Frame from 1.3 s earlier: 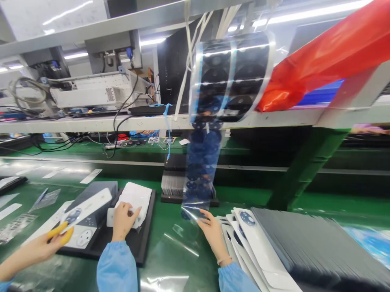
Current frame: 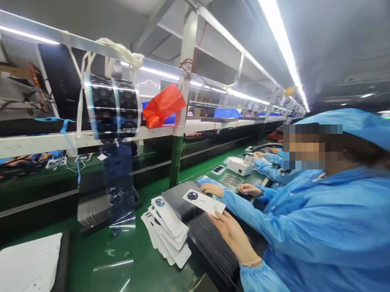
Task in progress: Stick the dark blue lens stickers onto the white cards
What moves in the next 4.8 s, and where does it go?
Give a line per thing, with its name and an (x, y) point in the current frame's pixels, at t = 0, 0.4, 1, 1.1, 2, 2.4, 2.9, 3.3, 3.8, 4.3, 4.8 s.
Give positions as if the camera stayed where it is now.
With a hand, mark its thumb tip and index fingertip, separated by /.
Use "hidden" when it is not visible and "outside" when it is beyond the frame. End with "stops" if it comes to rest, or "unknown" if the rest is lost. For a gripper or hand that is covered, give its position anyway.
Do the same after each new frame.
white card: (204, 203) (210, 209) (213, 209) hidden hidden hidden hidden hidden hidden hidden hidden
white card: hidden hidden outside outside outside outside outside (114, 291) (112, 278) (118, 271) (125, 265)
dark blue round lens sticker: hidden hidden hidden hidden hidden hidden (124, 244) (128, 259) (124, 242) (124, 243) (121, 249)
clear film strip of lens stickers: (120, 188) (120, 188) (120, 188) (120, 188) (120, 183) (122, 187) (123, 184) (118, 182) (116, 177) stops
right hand: (214, 210)/(214, 207) (219, 214)/(220, 209) (136, 242)/(140, 218) (125, 235)/(133, 212) (136, 209)/(134, 207) (134, 223)/(134, 212) (130, 243)/(120, 240) (129, 260)/(123, 262) (127, 239)/(131, 240) (125, 242)/(128, 243) (122, 249)/(125, 250)

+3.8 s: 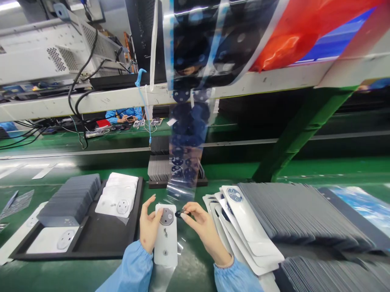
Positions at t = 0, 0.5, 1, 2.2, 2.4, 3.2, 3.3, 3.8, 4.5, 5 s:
white card: (166, 234) (171, 233) (179, 233) (182, 233) (182, 232) (182, 232) (182, 231) stops
left hand: (163, 207)/(155, 197) (169, 212)/(162, 198) (168, 211)/(169, 203) (169, 215)/(168, 208) (169, 215)/(168, 209) (172, 219)/(169, 209) (172, 219)/(168, 209) (172, 218)/(167, 206) stops
right hand: (184, 214)/(188, 215) (181, 215)/(184, 215) (177, 217)/(180, 218) (176, 218)/(181, 219) (176, 218)/(181, 219) (176, 219)/(180, 219) (176, 219)/(180, 218) (175, 219)/(179, 218) (174, 219)/(178, 217) (175, 218)/(180, 211)

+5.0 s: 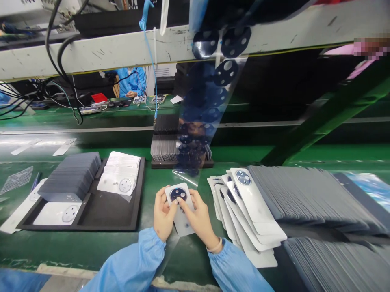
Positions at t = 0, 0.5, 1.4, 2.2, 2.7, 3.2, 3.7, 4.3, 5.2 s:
white card: (182, 209) (184, 218) (178, 207) (253, 196) stops
white card: (116, 184) (116, 184) (116, 184) hidden hidden (163, 213) (173, 221) (175, 230) (171, 220)
dark blue round lens sticker: (179, 195) (182, 200) (176, 196) (243, 175) stops
dark blue round lens sticker: hidden hidden hidden hidden hidden hidden hidden (197, 185) (176, 190)
clear film strip of lens stickers: (202, 112) (202, 112) (202, 112) (202, 112) (190, 131) (193, 125) (193, 137) (200, 145) (190, 135)
right hand: (180, 199)/(185, 191) (183, 195)/(186, 198) (179, 216)/(177, 192) (185, 187)/(198, 165) (177, 184)/(184, 169) (187, 192)/(192, 171) (197, 187)/(202, 168) (193, 188)/(195, 174) (193, 189)/(191, 182)

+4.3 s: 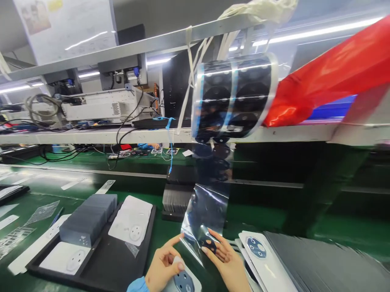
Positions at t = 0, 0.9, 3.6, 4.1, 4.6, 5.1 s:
white card: (183, 287) (181, 277) hidden hidden (197, 266) (191, 275)
dark blue round lens sticker: (208, 244) (186, 245) (199, 247) (199, 246) (199, 245) (192, 255)
clear film strip of lens stickers: (209, 199) (200, 188) (207, 179) stops
left hand: (184, 263)/(179, 267) (180, 250)/(177, 253) unknown
right hand: (203, 246)/(206, 230) (203, 246)/(201, 238) (195, 254)/(196, 246) unknown

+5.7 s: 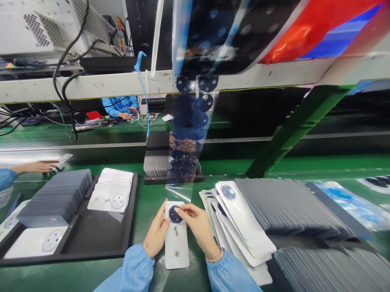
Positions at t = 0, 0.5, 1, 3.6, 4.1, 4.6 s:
left hand: (172, 214)/(168, 199) (173, 215)/(167, 199) (173, 215)/(166, 199) (171, 217)/(174, 205) stops

